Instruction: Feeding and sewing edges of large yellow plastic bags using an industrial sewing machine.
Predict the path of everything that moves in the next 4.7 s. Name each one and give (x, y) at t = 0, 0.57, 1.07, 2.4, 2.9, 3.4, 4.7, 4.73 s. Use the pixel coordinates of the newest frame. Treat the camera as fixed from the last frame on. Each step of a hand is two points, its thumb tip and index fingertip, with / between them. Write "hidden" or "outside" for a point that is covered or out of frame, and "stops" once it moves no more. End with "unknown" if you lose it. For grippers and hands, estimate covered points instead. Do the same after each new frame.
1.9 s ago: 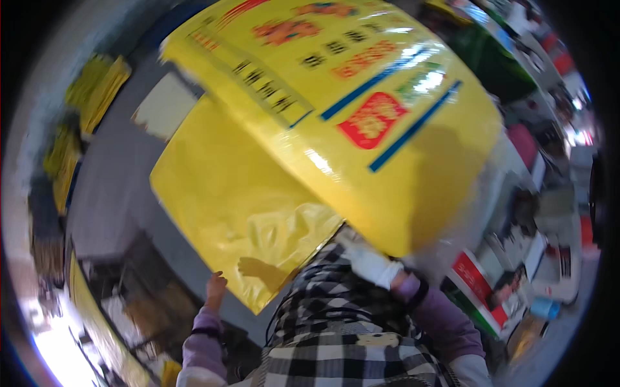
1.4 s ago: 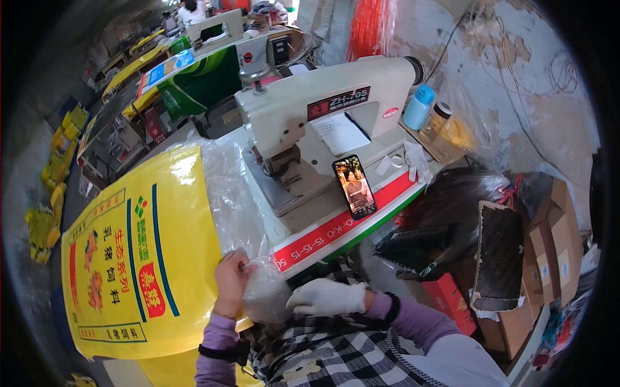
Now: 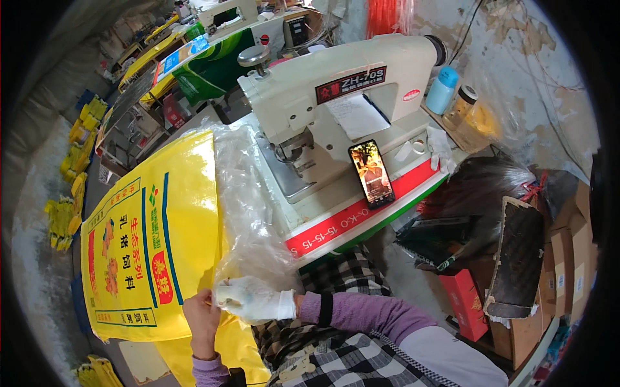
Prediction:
yellow woven plastic bag: (145, 247) (156, 247) (171, 288) (137, 302) (229, 266) (222, 271) (199, 237) (199, 235)
left hand: (213, 293)/(207, 291) (219, 312)/(213, 312) outside outside (247, 153)/(257, 146) (259, 171)/(272, 169) (288, 324)/(300, 319) (287, 311)/(297, 305)
right hand: (225, 306)/(225, 300) (237, 328)/(228, 318) (243, 206)/(248, 191) (214, 363)/(201, 362) (370, 279)/(368, 264) (374, 305)/(368, 290) (295, 257)/(286, 246) (304, 251)/(295, 240)

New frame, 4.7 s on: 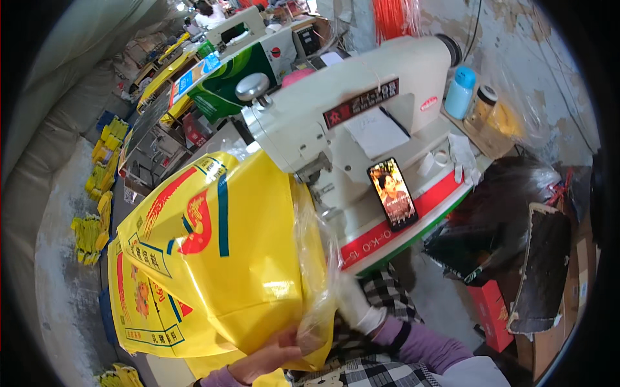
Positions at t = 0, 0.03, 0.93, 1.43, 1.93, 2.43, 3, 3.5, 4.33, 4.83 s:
yellow woven plastic bag: (228, 256) (229, 255) (252, 263) (247, 196) (231, 234) (230, 250) (231, 244) (224, 253) (253, 262) (253, 260)
left hand: (308, 351)/(320, 345) (308, 339)/(318, 332) (351, 363)/(346, 357) (244, 280)/(231, 273) (295, 263)/(308, 244) (301, 347)/(296, 307) (327, 293)/(333, 288) (294, 349)/(302, 344) (353, 360)/(349, 341) (282, 272)/(296, 248)
right hand: (319, 284)/(310, 272) (327, 278)/(318, 266) (343, 315)/(350, 283) (335, 258)/(329, 230) (341, 322)/(332, 303) (294, 253)/(291, 242) (311, 316)/(301, 313) (309, 285)/(308, 268) (361, 315)/(354, 303) (348, 323)/(352, 290)

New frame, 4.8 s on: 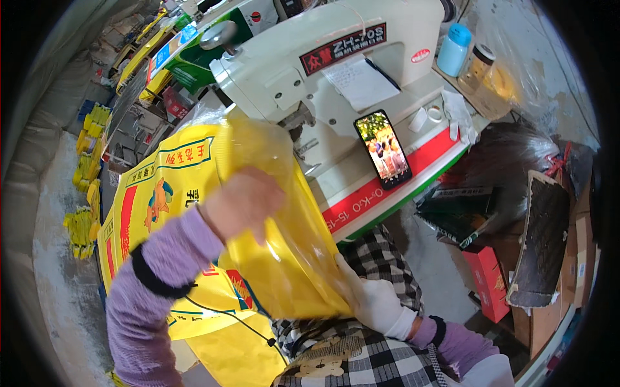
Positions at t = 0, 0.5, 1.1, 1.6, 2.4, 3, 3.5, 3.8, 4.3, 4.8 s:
yellow woven plastic bag: (232, 227) (223, 205) (211, 197) (163, 219) (169, 253) (188, 249) (190, 248) (186, 249) (218, 235) (196, 194)
left hand: (264, 238)/(278, 211) (331, 342)/(330, 334) (122, 155)/(119, 143) (93, 271)/(89, 255) (261, 225)/(255, 195) (278, 228)/(283, 217) (306, 191)/(304, 188) (310, 183)/(299, 170) (297, 309)/(285, 280) (164, 301)/(167, 290)
right hand: (340, 291)/(342, 255) (298, 191)/(299, 158) (275, 327)/(296, 306) (293, 345)/(284, 328) (302, 250)/(308, 230) (305, 241)/(301, 241) (362, 289)/(345, 287) (337, 321)/(327, 308) (360, 298)/(359, 286) (295, 281)/(308, 273)

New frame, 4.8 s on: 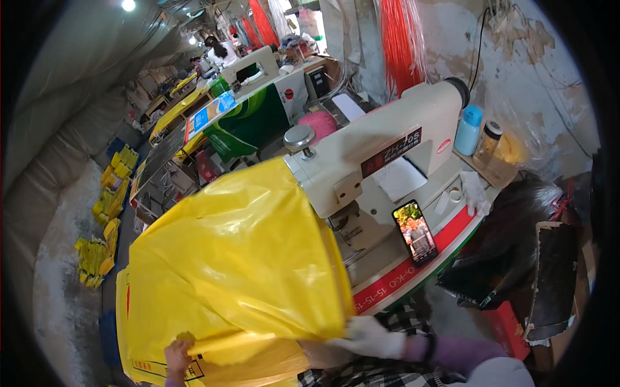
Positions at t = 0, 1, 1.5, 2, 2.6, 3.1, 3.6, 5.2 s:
yellow woven plastic bag: (237, 261) (218, 341) outside outside outside outside stops
yellow woven plastic bag: (223, 368) (223, 368) (223, 368) (223, 368) (223, 368) (223, 368) (186, 299) (183, 308)
left hand: (185, 352)/(190, 343) outside outside outside outside (284, 364)/(282, 359) (268, 304)/(274, 303) (245, 329)/(254, 342)
right hand: (332, 344)/(342, 337) (292, 316)/(275, 308) (317, 373)/(296, 379) (312, 346)/(306, 345) (311, 362)/(311, 360) outside (278, 309)/(285, 299) (272, 354)/(261, 346)

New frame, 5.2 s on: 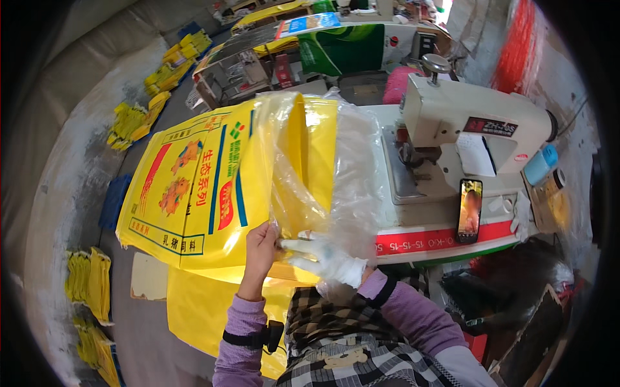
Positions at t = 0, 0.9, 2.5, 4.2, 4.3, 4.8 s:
yellow woven plastic bag: (213, 184) (214, 221) (188, 208) (313, 131) (296, 140) (294, 201)
left hand: (280, 223)/(281, 240) (199, 355)/(201, 352) (171, 190)/(174, 185) (306, 162)/(309, 160) (267, 216)/(260, 216) (364, 325)/(382, 323)
right hand: (295, 259)/(288, 246) (304, 194)/(305, 181) (267, 292)/(261, 284) (403, 221)/(402, 201) (394, 208)/(394, 189) (388, 262)/(383, 243)

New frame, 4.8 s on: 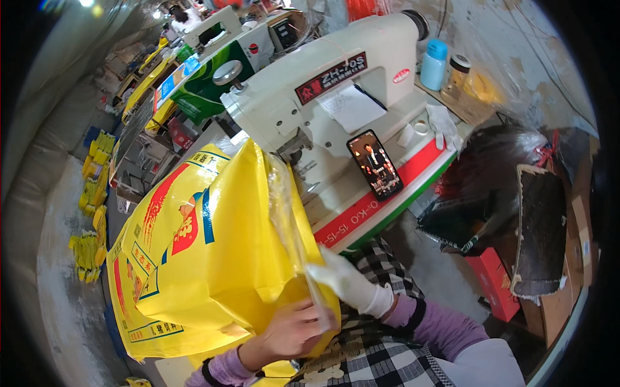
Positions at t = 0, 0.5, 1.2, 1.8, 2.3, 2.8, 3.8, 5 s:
yellow woven plastic bag: (228, 252) (239, 257) (245, 204) (235, 231) (244, 225) (239, 231) (249, 225) (218, 192)
left hand: (324, 334)/(338, 325) (352, 338)/(349, 333) (288, 300)/(279, 291) (307, 326)/(303, 320) (336, 307)/(342, 299) (317, 317)/(323, 294) (343, 321)/(344, 314) (104, 161)/(84, 133)
right hand: (310, 269)/(301, 253) (366, 329)/(357, 310) (325, 217)/(315, 198) (334, 290)/(325, 284) (361, 297)/(350, 278) (326, 294)/(336, 258) (345, 296)/(343, 273) (292, 297)/(273, 282)

